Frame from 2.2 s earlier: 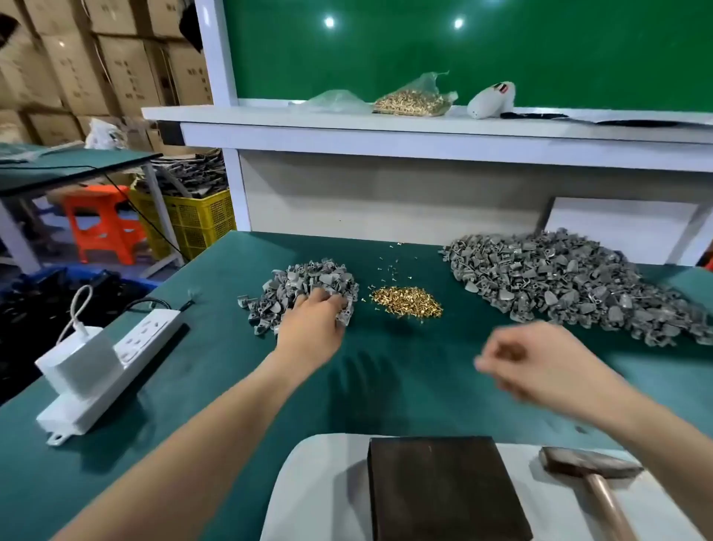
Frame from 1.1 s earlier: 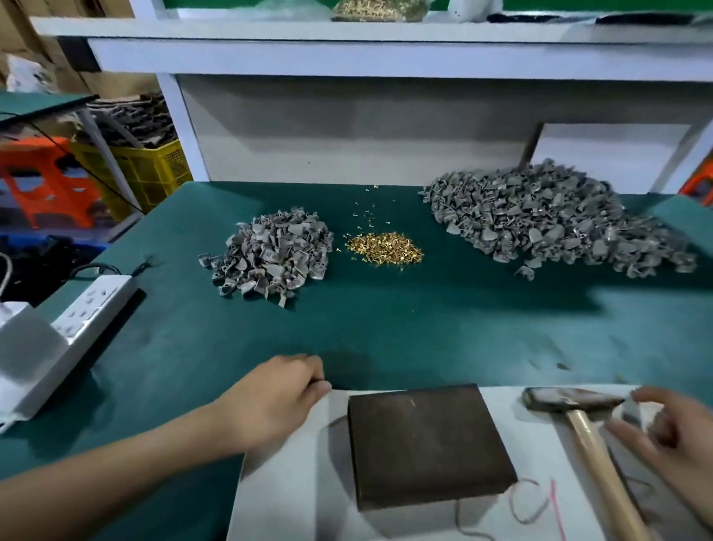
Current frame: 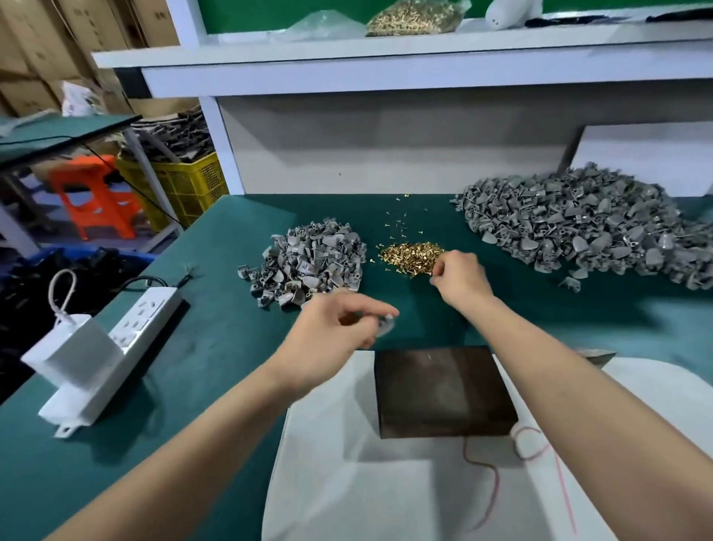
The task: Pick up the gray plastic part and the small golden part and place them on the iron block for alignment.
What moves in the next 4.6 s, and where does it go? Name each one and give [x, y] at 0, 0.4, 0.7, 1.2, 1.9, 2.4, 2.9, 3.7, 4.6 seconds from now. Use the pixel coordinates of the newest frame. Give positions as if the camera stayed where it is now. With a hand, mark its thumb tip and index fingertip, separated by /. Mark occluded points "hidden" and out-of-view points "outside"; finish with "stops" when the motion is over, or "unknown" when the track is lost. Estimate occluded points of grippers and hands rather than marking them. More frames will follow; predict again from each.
small gray plastic part: [384, 325] [427, 369] [431, 366] [424, 381] [433, 390] [429, 397] [438, 401] [428, 399] [430, 404]
small golden pin: hidden hidden hidden hidden [452, 382] [449, 388] [446, 394] [456, 379] [438, 399]
left hand: [372, 319]/[399, 311] [422, 363]/[437, 357] [434, 370]/[443, 359] [401, 377]/[432, 343] [435, 394]/[432, 365] [417, 386]/[432, 352] [448, 385]/[444, 376] [411, 373]/[441, 347] [426, 383]/[426, 386]
right hand: [436, 277]/[435, 275] [451, 268]/[446, 271] [476, 309]/[477, 307] [466, 364]/[462, 359] [453, 379]/[451, 379] [454, 398]/[451, 387] [456, 402]/[456, 369] [453, 383]/[460, 383] [438, 404]/[445, 408]

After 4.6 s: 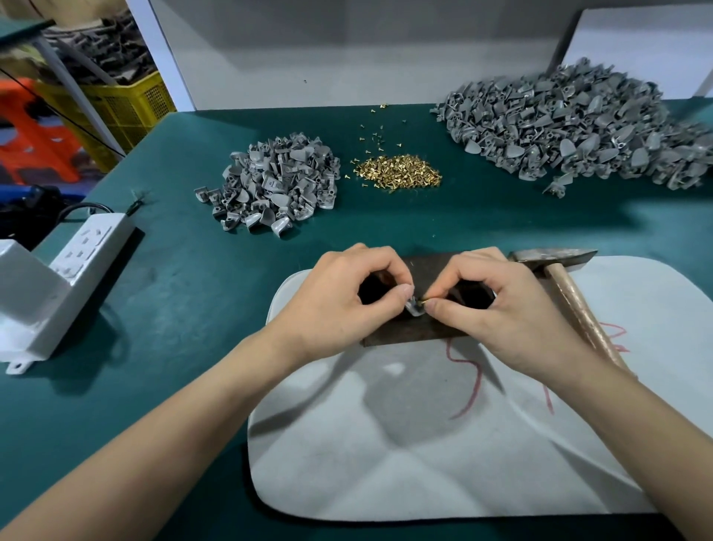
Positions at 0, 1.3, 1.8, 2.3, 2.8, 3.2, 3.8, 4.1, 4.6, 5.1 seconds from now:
small gray plastic part: [414, 306] [416, 288] stops
left hand: [409, 285]/[409, 290] [422, 296]/[420, 276] [422, 295]/[415, 272] [422, 295]/[415, 275] [421, 295]/[417, 273] [423, 295]/[416, 275] stops
right hand: [422, 308]/[430, 309] [420, 300]/[425, 293] [419, 301]/[426, 292] [417, 299]/[425, 292] stops

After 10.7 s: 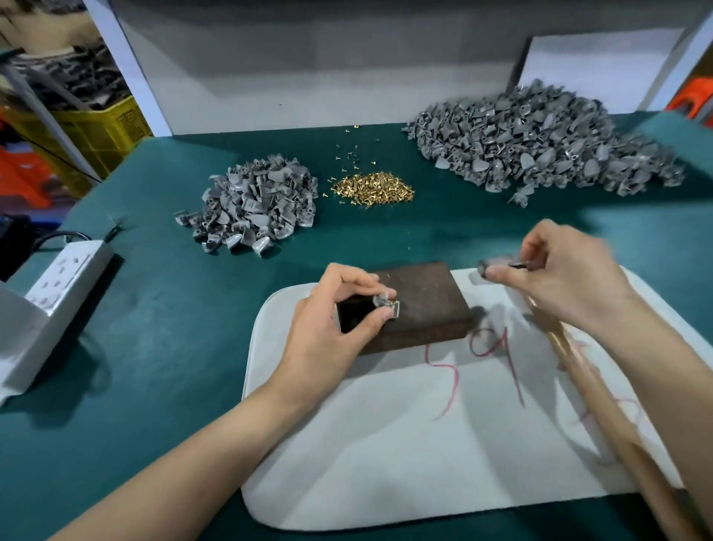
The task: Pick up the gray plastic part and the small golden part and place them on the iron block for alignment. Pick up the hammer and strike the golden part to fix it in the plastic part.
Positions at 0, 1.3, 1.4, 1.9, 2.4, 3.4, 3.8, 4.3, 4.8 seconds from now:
small gray plastic part: [387, 306] [403, 304] [403, 304] [403, 299] [399, 299] [390, 299] [379, 301] [386, 305] [380, 298]
hammer with wooden handle: [579, 368] [523, 290] [525, 289] [564, 348] [499, 356] [495, 360] [490, 363] [482, 361] [481, 359]
left hand: [392, 308]/[377, 289] [371, 308]/[369, 312] [371, 307]/[371, 310] [415, 299]/[401, 278] [405, 298]/[403, 295] [381, 298]/[384, 287] [379, 283]/[370, 277] [383, 291]/[383, 283] [396, 303]/[385, 281]
right hand: [484, 272]/[520, 266] [451, 276]/[428, 246] [460, 267]/[434, 236] [474, 258]/[481, 275] [408, 280]/[420, 273] [398, 295]/[415, 279] [387, 300]/[399, 288] stops

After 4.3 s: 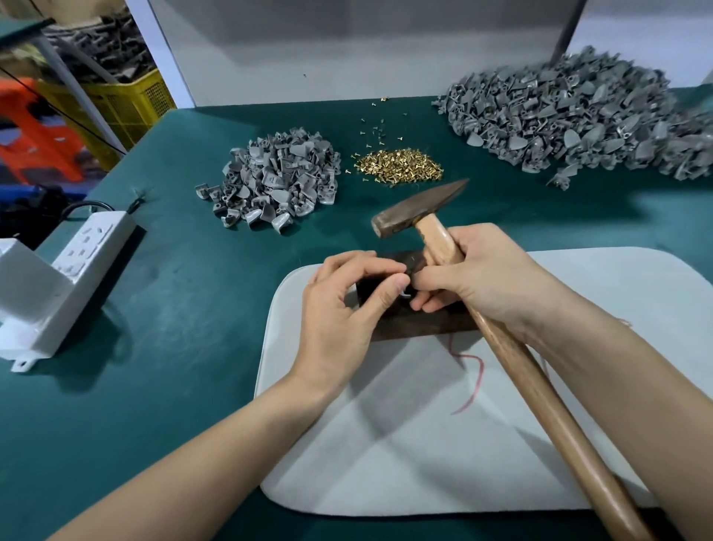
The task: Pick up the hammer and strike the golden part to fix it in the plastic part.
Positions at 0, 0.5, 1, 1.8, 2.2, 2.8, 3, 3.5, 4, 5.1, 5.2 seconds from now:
small gray plastic part: [408, 289] [402, 282] [400, 284] [401, 287] [397, 284] [398, 283] [399, 284] [404, 288] [401, 285] [401, 273] [402, 273]
hammer with wooden handle: [513, 355] [512, 354] [510, 352] [510, 356] [512, 354] [514, 354] [514, 354] [515, 356] [515, 357] [530, 356] [531, 356]
left hand: [407, 275]/[407, 265] [420, 288]/[409, 264] [416, 296]/[397, 269] [418, 300]/[400, 273] [416, 294]/[394, 271] [415, 298]/[394, 275] [416, 297]/[395, 273] [418, 297]/[399, 273] [421, 294]/[402, 269] [413, 287]/[402, 251] [415, 288]/[403, 253]

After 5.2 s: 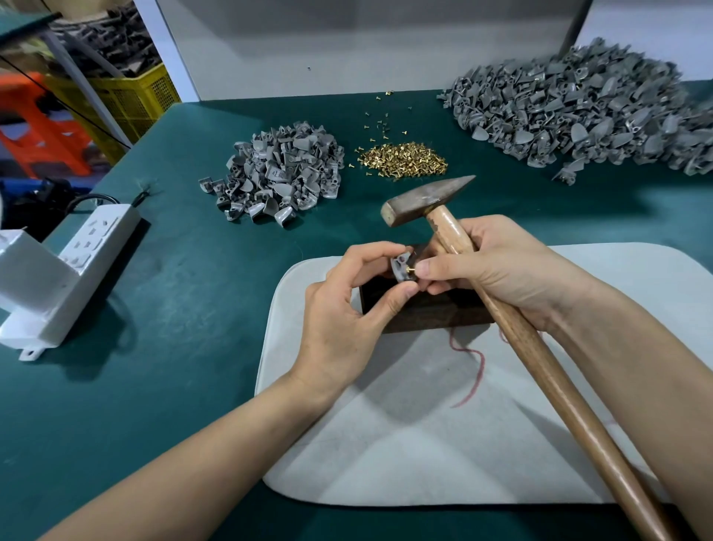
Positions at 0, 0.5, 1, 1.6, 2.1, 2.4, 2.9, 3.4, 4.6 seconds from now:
small gray plastic part: [403, 267] [404, 267] [415, 282] [416, 282] [416, 281] [411, 271] [404, 267] [418, 296] [407, 275]
small golden pin: [410, 270] hidden hidden hidden hidden [408, 263] [402, 259] [419, 292] hidden
hammer with wooden handle: [531, 350] [532, 351] [528, 351] [529, 353] [542, 353] [546, 353] [543, 352] [539, 351] [520, 352]
left hand: [416, 282]/[405, 246] [412, 275]/[412, 248] [405, 273]/[416, 260] [403, 277]/[411, 266] [409, 275]/[412, 267] [400, 267]/[404, 266] [391, 264]/[398, 263] [404, 276]/[409, 291] [415, 282]/[413, 257]
right hand: [409, 274]/[420, 268] [406, 275]/[422, 268] [410, 282]/[423, 273] [410, 283]/[434, 274] [408, 281]/[429, 274] [419, 246]/[416, 268] [418, 228]/[429, 264] [415, 286]/[417, 277] [417, 280]/[427, 271]

